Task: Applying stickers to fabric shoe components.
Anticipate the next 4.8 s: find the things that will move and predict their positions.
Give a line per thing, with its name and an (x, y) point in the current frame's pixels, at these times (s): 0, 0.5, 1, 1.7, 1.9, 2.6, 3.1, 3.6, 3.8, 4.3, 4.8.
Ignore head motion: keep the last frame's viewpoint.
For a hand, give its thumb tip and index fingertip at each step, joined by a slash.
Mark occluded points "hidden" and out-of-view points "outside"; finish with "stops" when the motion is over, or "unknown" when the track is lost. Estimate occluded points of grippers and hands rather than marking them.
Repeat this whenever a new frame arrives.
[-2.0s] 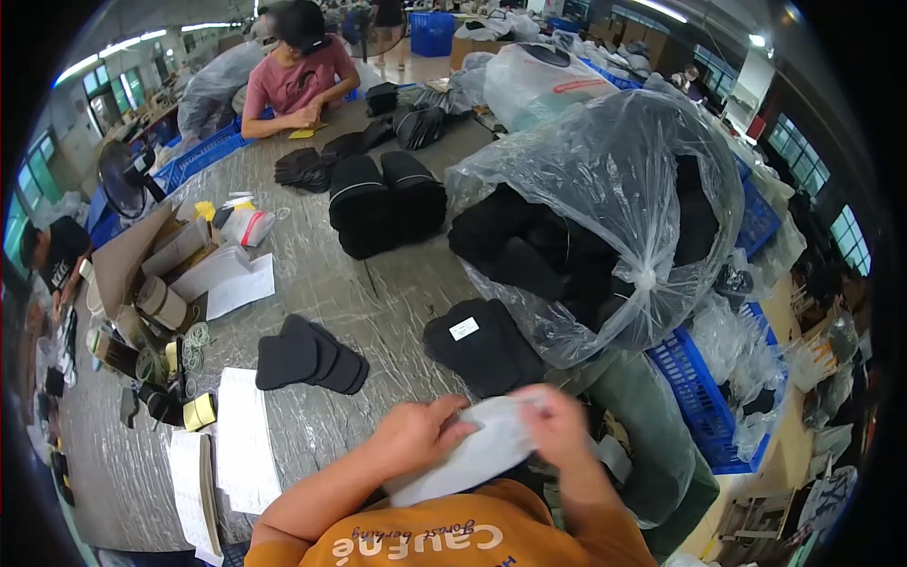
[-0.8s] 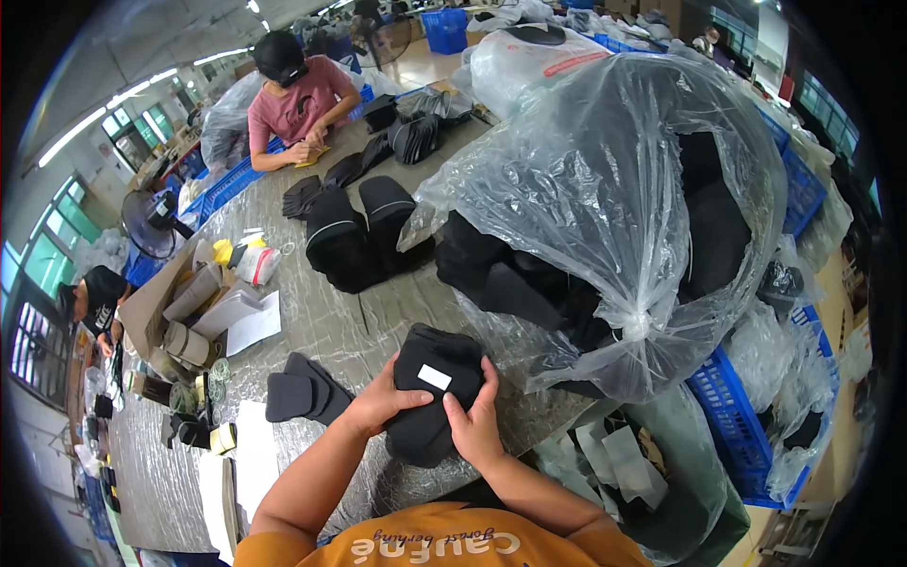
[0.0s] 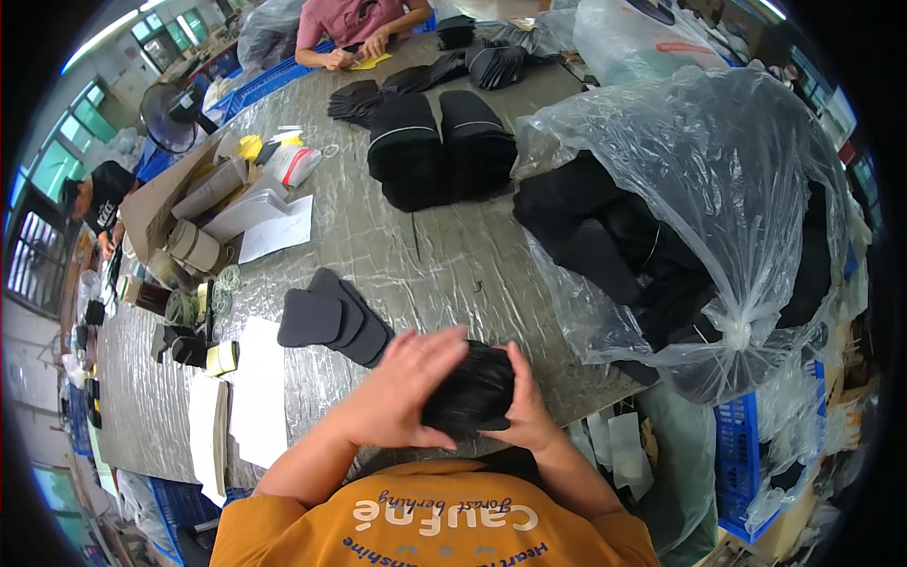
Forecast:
thick stack of black fabric pieces: (465, 390) (441, 391) (447, 401) (451, 395) (446, 398) (460, 391) (451, 388) (457, 404) (462, 403) (468, 398) (448, 402)
left hand: (448, 443)/(465, 343) (378, 352)/(418, 314) (358, 375)/(405, 340) (416, 478)/(387, 367) (422, 472)/(381, 371) (473, 472)/(476, 364) (385, 379)/(422, 327) (432, 424)/(427, 368) (426, 421)/(429, 372) (369, 398)/(358, 411) (428, 456)/(407, 389)
right hand: (464, 431)/(504, 349) (467, 446)/(501, 353) (471, 444)/(514, 354) (469, 443)/(516, 353) (467, 452)/(509, 355) (462, 439)/(505, 351) (463, 425)/(509, 346) (480, 398)/(487, 360) (491, 368)/(484, 362) (508, 353)/(475, 368) (470, 413)/(491, 346)

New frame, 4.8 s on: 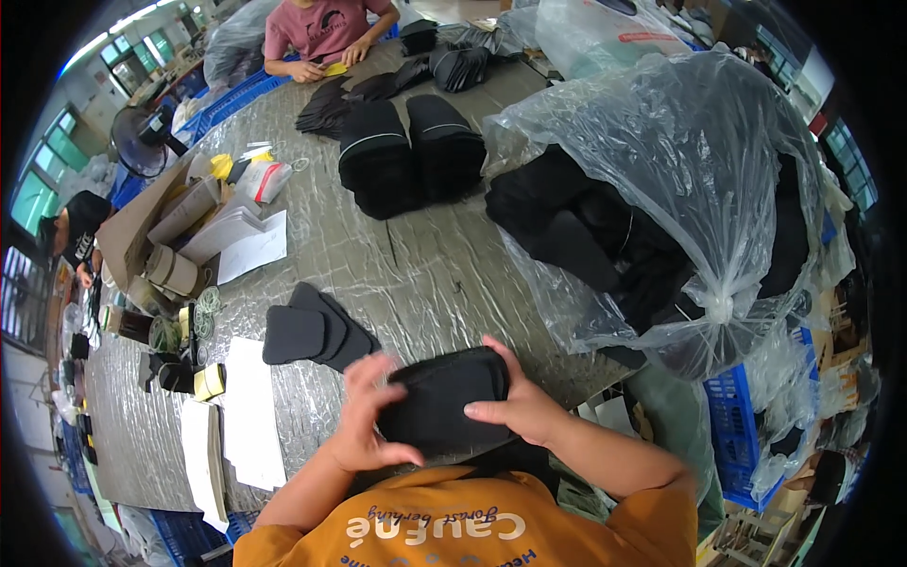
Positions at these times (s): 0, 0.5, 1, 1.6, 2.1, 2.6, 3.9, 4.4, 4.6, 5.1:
thick stack of black fabric pieces: (442, 403) (449, 393) (455, 385) (439, 338) (448, 334) (455, 340) (438, 340) (425, 349) (417, 354) (380, 359)
pale rubber band: hidden hidden hidden hidden hidden hidden hidden hidden (204, 320) (308, 322)
left hand: (427, 459)/(401, 393) (445, 452)/(444, 358) (443, 427)/(440, 337) (444, 388)/(379, 316) (214, 342)/(214, 341) (211, 316)/(212, 320) (223, 320)/(224, 313) (225, 326)/(226, 328) (200, 319)/(205, 322) (298, 324)/(300, 318)
right hand: (465, 413)/(480, 345) (462, 448)/(484, 359) (462, 431)/(497, 334) (452, 365)/(448, 323) (481, 330)/(447, 307) (486, 322)/(450, 306) (464, 310)/(425, 296) (452, 317)/(414, 309) (442, 318)/(406, 313) (362, 320)/(353, 311)

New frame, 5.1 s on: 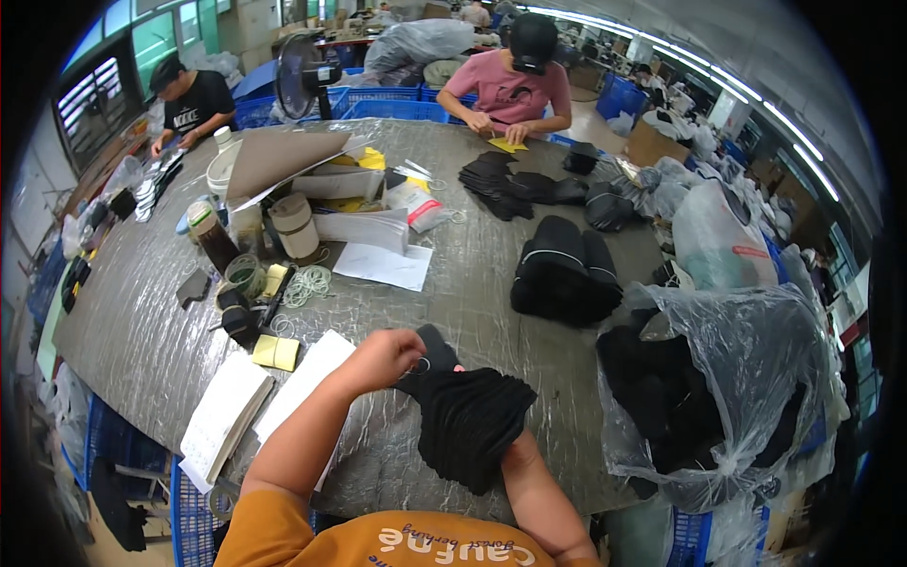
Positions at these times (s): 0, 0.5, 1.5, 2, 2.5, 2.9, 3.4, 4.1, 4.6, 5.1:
thick stack of black fabric pieces: (472, 424) (577, 435) (510, 442) (520, 450) (518, 457) (485, 459) (476, 468) (481, 427) (467, 270) (485, 270)
pale rubber band: (422, 363) (495, 412) (499, 447) (520, 428) (521, 430) (504, 445) (498, 449) (525, 429) (472, 278) (491, 274)
left hand: (413, 360)/(416, 356) (443, 399)/(448, 413) (453, 446)/(465, 411) (474, 434)/(480, 412) (486, 440)/(479, 409) (480, 448)/(488, 421) (459, 446)/(482, 446) (432, 368)/(476, 353) (460, 271)/(454, 267) (468, 262)/(452, 271)
right hand: (471, 386)/(470, 375) (530, 501)/(519, 455) (512, 456)/(520, 405) (526, 442)/(523, 420) (538, 446)/(509, 441) (540, 455)/(546, 429) (517, 477)/(527, 474) (524, 430)/(513, 388) (514, 328)/(533, 326) (536, 358)/(541, 350)

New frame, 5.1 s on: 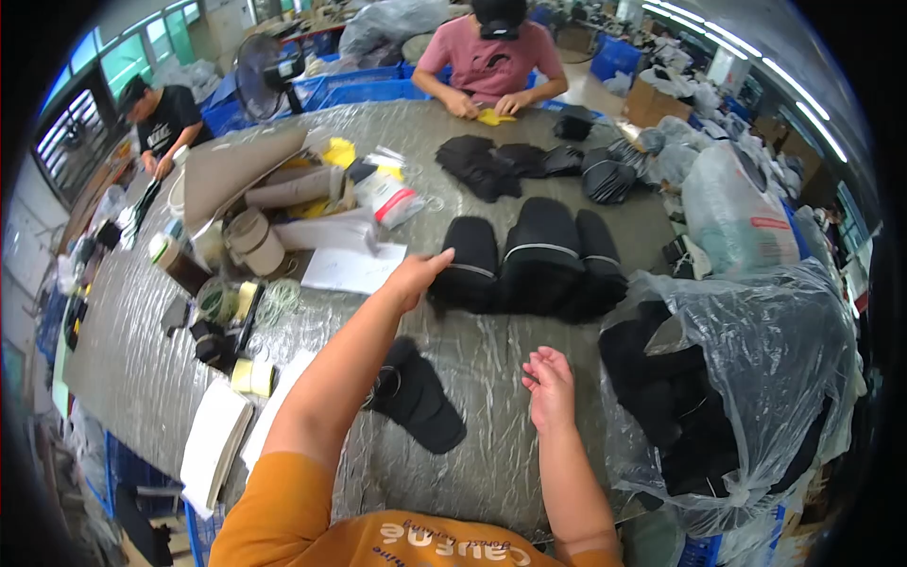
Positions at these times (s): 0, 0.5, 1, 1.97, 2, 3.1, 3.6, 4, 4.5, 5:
small pile of black fabric pieces: (414, 395) (420, 418) (457, 451) (446, 473) (408, 435) stops
stack of black fabric pieces: hidden hidden hidden (637, 362) (637, 362) (629, 398) (640, 422) (601, 448) (599, 449) (628, 470)
few pale green rubber bands: (384, 384) (402, 413) (350, 383) stops
left hand: (447, 257)/(434, 266) (396, 403)/(387, 370) (374, 381)/(365, 360) (462, 441)/(466, 398) (479, 452)/(484, 404) (584, 442)/(574, 391) (612, 389)/(606, 343) (583, 350)/(574, 344) (569, 436)/(558, 431) (592, 500)/(595, 463)
right hand: (529, 361)/(536, 349) (417, 382)/(443, 360) (489, 438)/(505, 385) (606, 437)/(619, 419) (581, 452)/(591, 433) (625, 421)/(650, 419) (626, 469)/(650, 472) (567, 501)/(582, 476) (566, 474)/(612, 459) (604, 495)/(624, 461)

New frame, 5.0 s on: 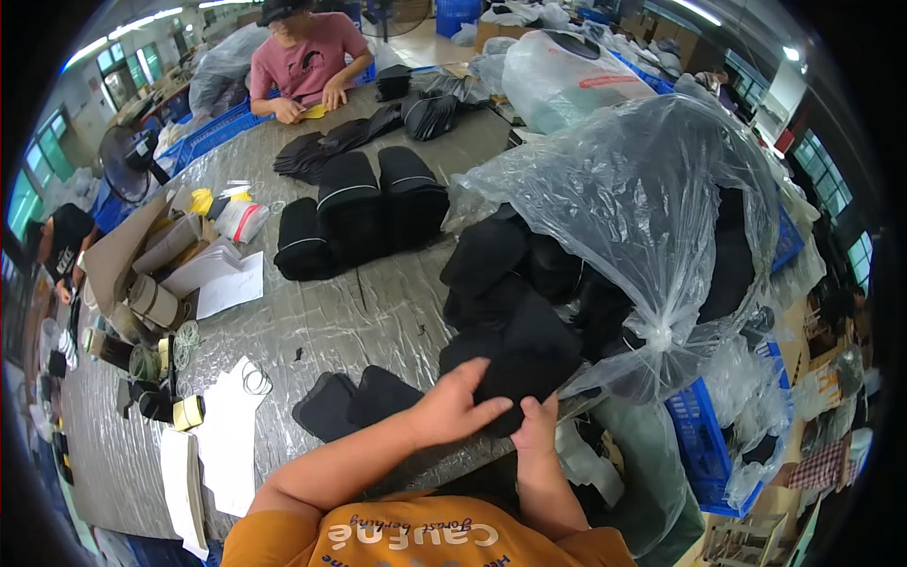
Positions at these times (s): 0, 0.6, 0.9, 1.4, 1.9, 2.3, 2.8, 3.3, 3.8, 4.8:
small pile of black fabric pieces: (326, 407) (326, 407) (326, 407) (326, 407) (326, 407) (326, 407) (326, 407) (326, 407) (326, 407) (334, 437)
stack of black fabric pieces: (527, 361) (543, 405) (463, 420) (443, 391) (456, 396) (463, 394) (481, 387) (442, 404) (413, 414) (384, 390)
left hand: (503, 406)/(493, 369) (466, 386)/(447, 333) (442, 376)/(459, 313) (403, 371)/(424, 351) (430, 391)/(444, 346) (446, 420)/(451, 346) (409, 434)/(405, 337) (356, 469)/(333, 406) (391, 450)/(387, 431) (347, 398)/(347, 380)
right hand: (521, 397)/(537, 358) (560, 420)/(532, 398) (474, 443)/(481, 407) (461, 427)/(472, 357) (469, 433)/(485, 367) (469, 425)/(487, 358) (481, 417)/(489, 357) (436, 412)/(451, 380) (422, 415)/(418, 393) (401, 406)/(384, 352)

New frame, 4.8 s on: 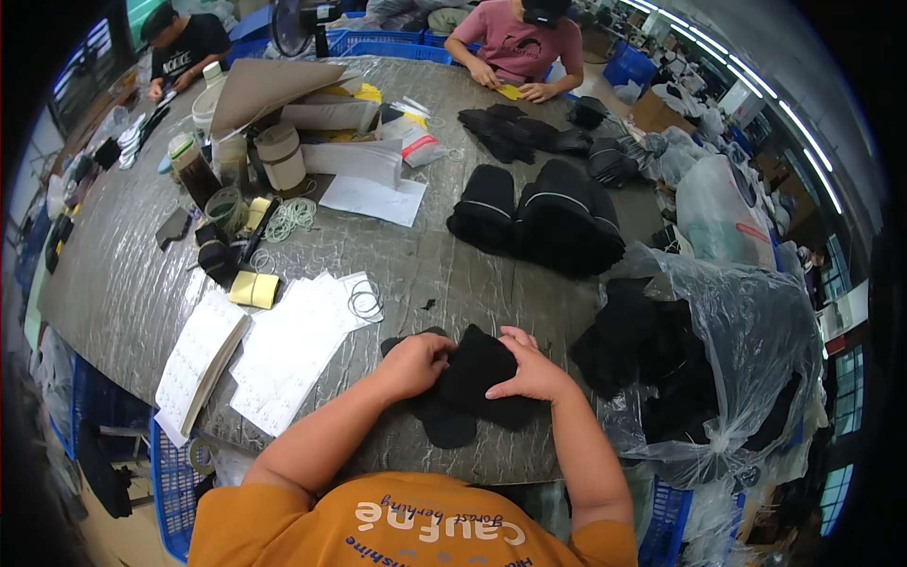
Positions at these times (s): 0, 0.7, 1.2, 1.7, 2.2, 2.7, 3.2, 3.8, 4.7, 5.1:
small pile of black fabric pieces: (434, 401) (436, 389) (430, 382) hidden hidden hidden hidden hidden hidden hidden
stack of black fabric pieces: (485, 377) (540, 390) (467, 381) (455, 379) (458, 394) (459, 391) (480, 417) (482, 424) (474, 424) (473, 426)
white sticker sheet: (300, 347) (300, 347) (300, 347) (300, 347) (300, 347) (300, 347) (289, 329) (309, 268) (298, 314) (304, 346)
left hand: (441, 367)/(448, 349) (461, 416)/(457, 348) (419, 379)/(403, 338) (397, 353)/(404, 329) (443, 405)/(454, 344) (445, 404)/(455, 340) (365, 305)/(361, 303) (325, 289)/(300, 261) (289, 277)/(288, 264) (301, 344)/(294, 311)
right hand: (487, 398)/(493, 342) (525, 410)/(546, 364) (457, 373)/(459, 355) (458, 407)/(483, 357) (449, 427)/(485, 359) (457, 427)/(486, 354) (474, 423)/(495, 374) (483, 433)/(503, 382) (479, 437)/(512, 373) (468, 494)/(515, 422)

